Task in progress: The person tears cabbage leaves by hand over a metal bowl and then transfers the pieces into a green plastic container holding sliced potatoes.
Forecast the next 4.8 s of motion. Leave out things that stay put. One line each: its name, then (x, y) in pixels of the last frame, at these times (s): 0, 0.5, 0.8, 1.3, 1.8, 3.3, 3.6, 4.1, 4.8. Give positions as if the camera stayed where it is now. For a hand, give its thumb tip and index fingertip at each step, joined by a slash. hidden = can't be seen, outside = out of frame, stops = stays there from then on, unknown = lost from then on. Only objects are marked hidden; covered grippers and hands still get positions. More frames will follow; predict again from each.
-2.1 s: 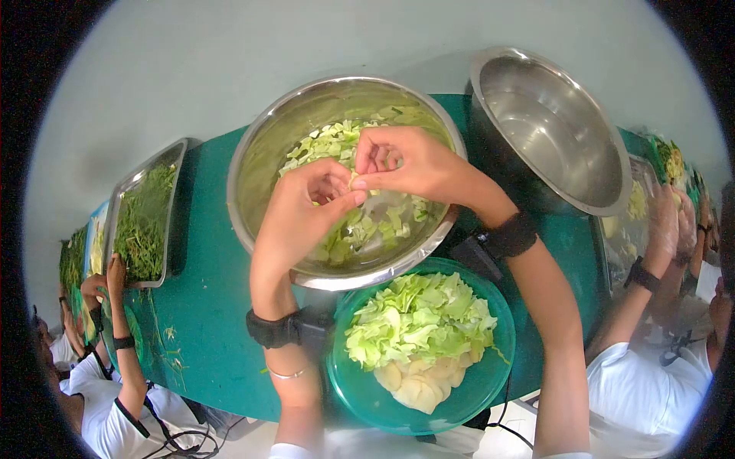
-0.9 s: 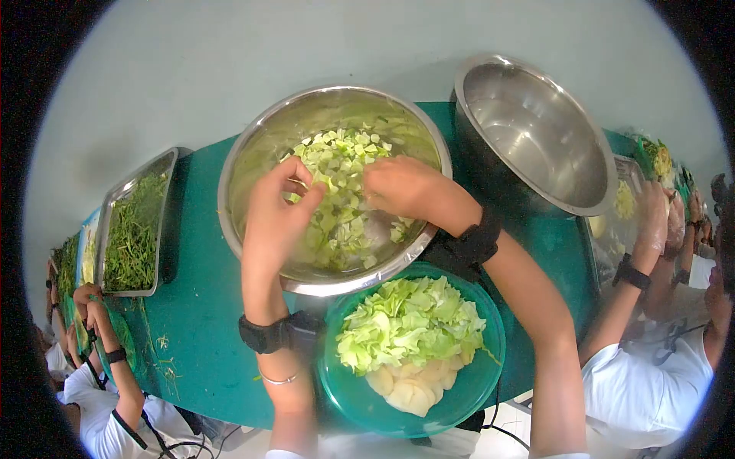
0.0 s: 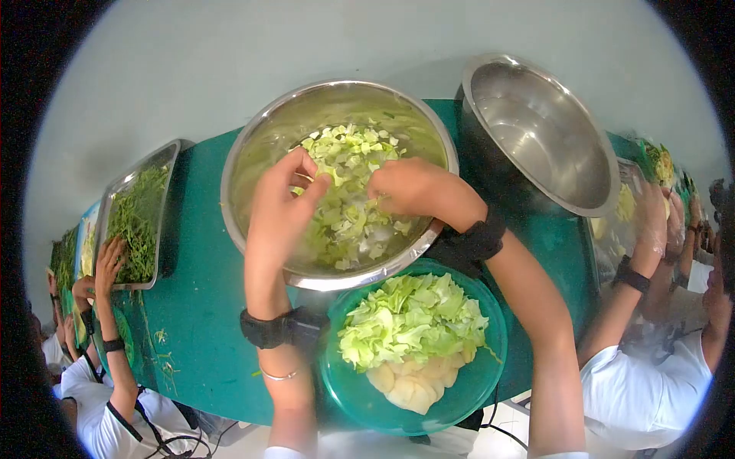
bunch of pale green cabbage leaf pieces: (324, 176) (331, 176) (336, 181) (339, 180) (347, 181) (345, 172) (338, 172) (340, 169) (344, 172)
left hand: (327, 177)/(310, 180) (329, 179)/(312, 179) (324, 178)/(308, 181) (329, 183)/(322, 183) (346, 191)/(336, 188) (344, 192)/(336, 183) (332, 185)/(325, 177) (335, 190)/(326, 184) (343, 192)/(335, 181)
right hand: (384, 200)/(379, 192) (365, 190)/(368, 182) (355, 201)/(356, 193) (350, 192)/(353, 183) (354, 190)/(358, 181) (352, 178)/(361, 169) (352, 176)/(355, 158) (357, 166)/(362, 155) (353, 178)/(354, 159)

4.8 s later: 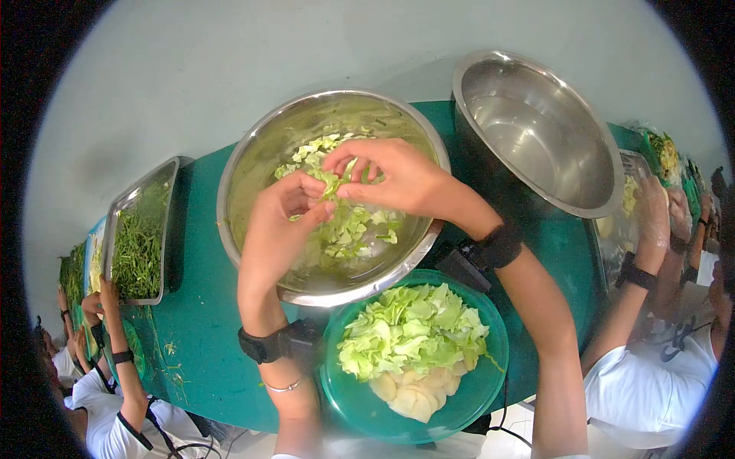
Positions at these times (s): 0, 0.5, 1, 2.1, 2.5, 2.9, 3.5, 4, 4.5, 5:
bunch of pale green cabbage leaf pieces: (332, 187) (327, 189) (316, 187) (319, 189) (316, 186) (319, 187) (318, 185) (319, 187) (333, 186) (335, 197)
left hand: (333, 207)/(324, 197) (325, 195)/(312, 195) (315, 190)/(301, 193) (314, 191)/(302, 194) (313, 187)/(300, 192) (315, 188)/(301, 193) (314, 185)/(301, 189) (316, 188)/(302, 192) (318, 190)/(310, 196) (332, 201)/(326, 201)
right hand: (341, 193)/(341, 173) (345, 185)/(343, 175) (377, 239)/(363, 224) (375, 214)/(366, 205) (357, 206)/(347, 202) (371, 203)/(363, 197) (375, 204)/(361, 197) (348, 188)/(340, 181) (344, 173)/(335, 169) (341, 186)/(336, 178)

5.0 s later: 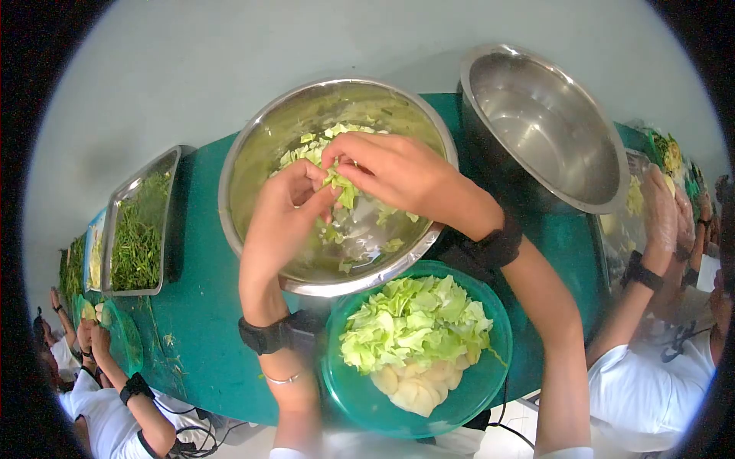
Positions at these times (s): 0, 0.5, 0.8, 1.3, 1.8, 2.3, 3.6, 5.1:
bunch of pale green cabbage leaf pieces: (340, 186) (339, 183) (335, 179) (330, 174) (332, 179) hidden hidden hidden
left hand: (337, 190)/(330, 190) (347, 193)/(336, 183) (348, 194)/(335, 182) (333, 187)/(325, 176) (336, 195)/(327, 180) (320, 184)/(311, 160) (323, 180)/(324, 174) (323, 181)/(325, 172)
right hand: (347, 174)/(341, 166) (348, 172)/(339, 159) (349, 175)/(338, 158) (347, 177)/(344, 153) (340, 194)/(336, 169) (375, 200)/(369, 188) (401, 226)/(401, 219) (378, 333)/(382, 331)

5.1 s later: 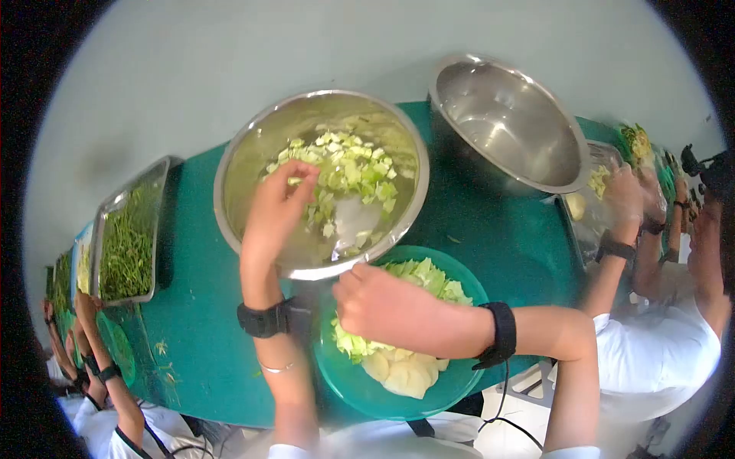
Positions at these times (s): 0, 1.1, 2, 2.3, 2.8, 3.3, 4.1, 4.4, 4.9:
bunch of pale green cabbage leaf pieces: hidden hidden hidden hidden (329, 185) (330, 190) (326, 171) (328, 187) (329, 175)
left hand: (311, 177)/(312, 170) (299, 178)/(305, 165) (303, 174)/(305, 165) (303, 178)/(304, 165) (322, 193)/(317, 185) (322, 191)/(316, 184) (322, 191)/(318, 187) (327, 194)/(320, 192) (318, 185)/(312, 179)
right hand: (367, 312)/(370, 310) (389, 314)/(386, 309) (365, 191)/(340, 176) (347, 192)/(339, 178) (335, 193)/(331, 183) (335, 191)/(322, 179) (334, 172)/(326, 162) (335, 182)/(322, 171) (335, 172)/(320, 164)

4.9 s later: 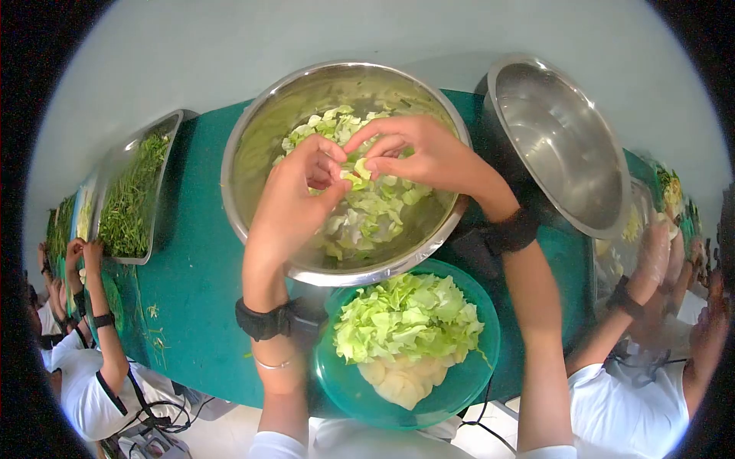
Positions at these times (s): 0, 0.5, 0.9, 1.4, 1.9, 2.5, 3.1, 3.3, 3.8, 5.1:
bunch of pale green cabbage leaf pieces: (362, 169) (348, 170) (358, 190) (358, 185) (355, 178) (337, 168) (344, 170) stops
left hand: (347, 178)/(341, 169) (338, 175)/(335, 162) (349, 190)/(346, 178) (356, 189)/(354, 180) (355, 184)/(353, 175) (331, 172)/(329, 153) (336, 172)/(334, 157) (337, 172)/(334, 157) (331, 172)/(329, 158) (337, 177)/(330, 158)
right hand: (369, 168)/(353, 153) (374, 165)/(366, 155) (369, 195)/(366, 182) (367, 190)/(365, 176) (366, 185)/(366, 171) (395, 208)/(389, 197) (391, 214)/(391, 206) (378, 186)/(379, 177) (369, 176)/(366, 167) (375, 172)/(369, 160)

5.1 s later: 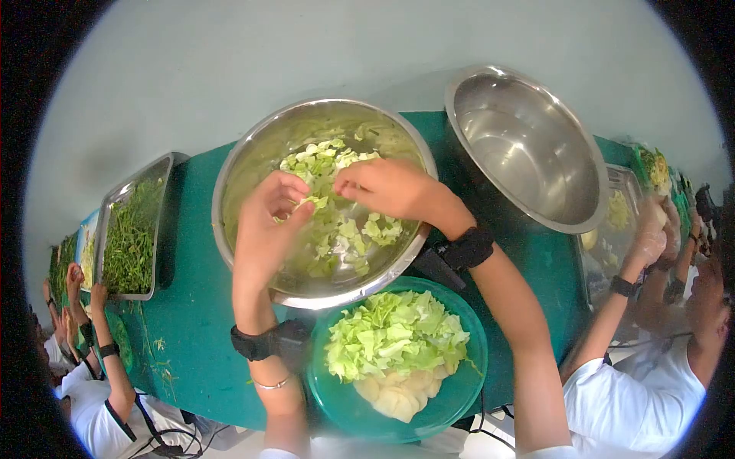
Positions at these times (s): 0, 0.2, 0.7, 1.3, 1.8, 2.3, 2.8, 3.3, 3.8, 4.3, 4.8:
bunch of pale green cabbage leaf pieces: (316, 203) (316, 203) (315, 202) (316, 201) (318, 202) (320, 202) (318, 201) (317, 202) (383, 241) (376, 231) (368, 227)
left hand: (310, 209)/(302, 193) (311, 210)/(305, 194) (309, 207)/(304, 192) (310, 207)/(306, 192) (314, 206)/(310, 193) (313, 207)/(309, 194) (311, 205)/(308, 191) (311, 206)/(308, 190) (360, 234)/(358, 223) (369, 237)/(367, 218) (358, 230)/(358, 215)
right hand: (346, 200)/(340, 190) (367, 238)/(351, 219) (368, 259)/(334, 254) (356, 229)/(342, 224) (361, 194)/(348, 193) (359, 180)/(349, 181) (352, 183)/(342, 177) (345, 188)/(333, 181) (404, 238)/(393, 221) (379, 211)/(372, 196) (374, 211)/(367, 197)

